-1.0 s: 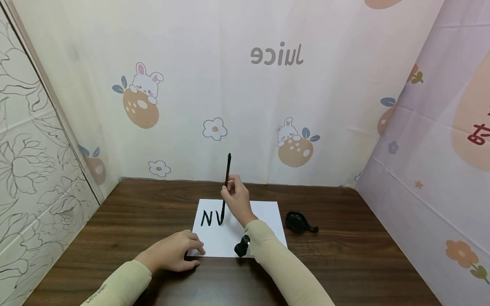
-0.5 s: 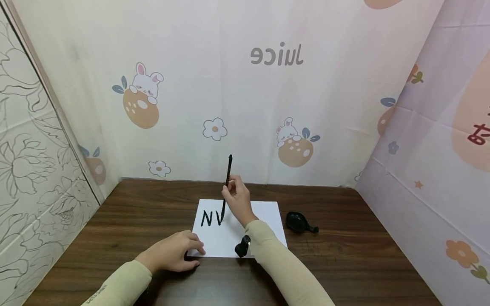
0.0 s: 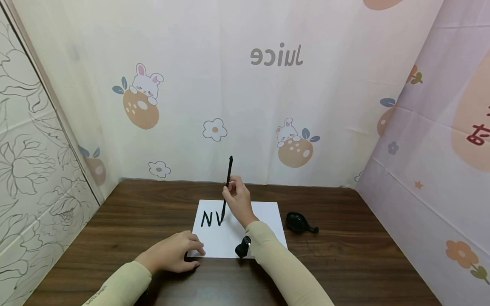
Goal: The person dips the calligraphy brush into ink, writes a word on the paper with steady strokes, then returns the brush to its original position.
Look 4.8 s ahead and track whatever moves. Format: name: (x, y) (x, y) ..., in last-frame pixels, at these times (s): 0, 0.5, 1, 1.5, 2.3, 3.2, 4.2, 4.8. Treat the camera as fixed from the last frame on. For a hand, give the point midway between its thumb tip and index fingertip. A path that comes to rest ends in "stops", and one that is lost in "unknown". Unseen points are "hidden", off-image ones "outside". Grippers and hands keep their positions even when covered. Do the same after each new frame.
black calligraphy brush: (227, 188) (228, 188) (230, 186) (230, 186) (237, 183) (237, 186) (237, 188) (238, 190)
right hand: (233, 186) (233, 185) (235, 184) (236, 183) (243, 181) (242, 184) stops

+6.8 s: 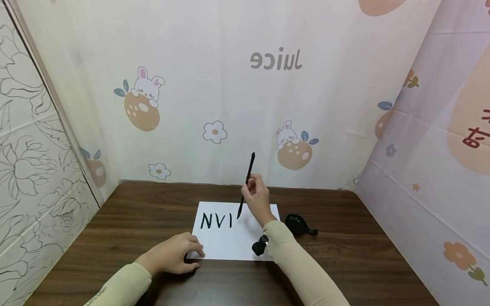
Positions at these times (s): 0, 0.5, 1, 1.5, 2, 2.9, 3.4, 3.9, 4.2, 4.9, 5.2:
black calligraphy brush: (246, 186) (247, 184) (246, 185) (244, 187) (244, 189) (243, 192) (243, 194) (242, 196) (244, 193) (249, 185) (249, 184)
right hand: (253, 183) (253, 183) (251, 183) (250, 185) (249, 188) (250, 190) (248, 192) (248, 193) (250, 189) (255, 184) (256, 183)

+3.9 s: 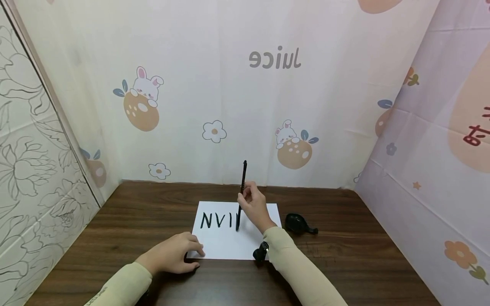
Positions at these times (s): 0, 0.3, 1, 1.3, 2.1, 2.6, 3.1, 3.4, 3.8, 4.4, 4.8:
black calligraphy brush: (242, 196) (243, 192) (249, 184) (249, 184) (249, 186) (251, 185) (251, 185) (252, 185) (250, 187) (248, 190) (246, 190)
right hand: (248, 192) (250, 189) (255, 183) (256, 182) (255, 184) (257, 183) (258, 184) (258, 184) (256, 185) (254, 187) (251, 188)

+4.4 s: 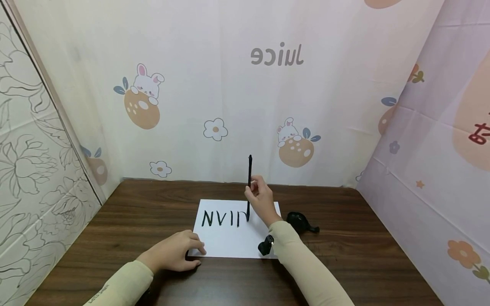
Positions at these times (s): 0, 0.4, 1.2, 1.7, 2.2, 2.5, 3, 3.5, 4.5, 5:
black calligraphy brush: (250, 188) (247, 189) (245, 190) (244, 190) (245, 189) (248, 186) (254, 183) (264, 182) stops
right hand: (255, 185) (253, 187) (251, 187) (250, 187) (251, 185) (254, 184) (261, 180) (272, 179) (275, 181) (274, 184)

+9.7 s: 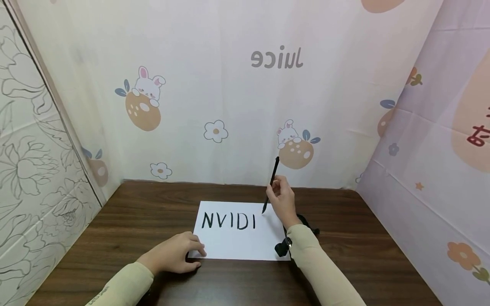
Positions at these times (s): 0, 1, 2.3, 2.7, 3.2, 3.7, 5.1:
black calligraphy brush: (271, 184) (268, 189) (266, 195) (270, 191) (277, 185) (278, 185) (279, 191)
right hand: (278, 184) (275, 188) (273, 192) (278, 187) (285, 184) (287, 184) (286, 189)

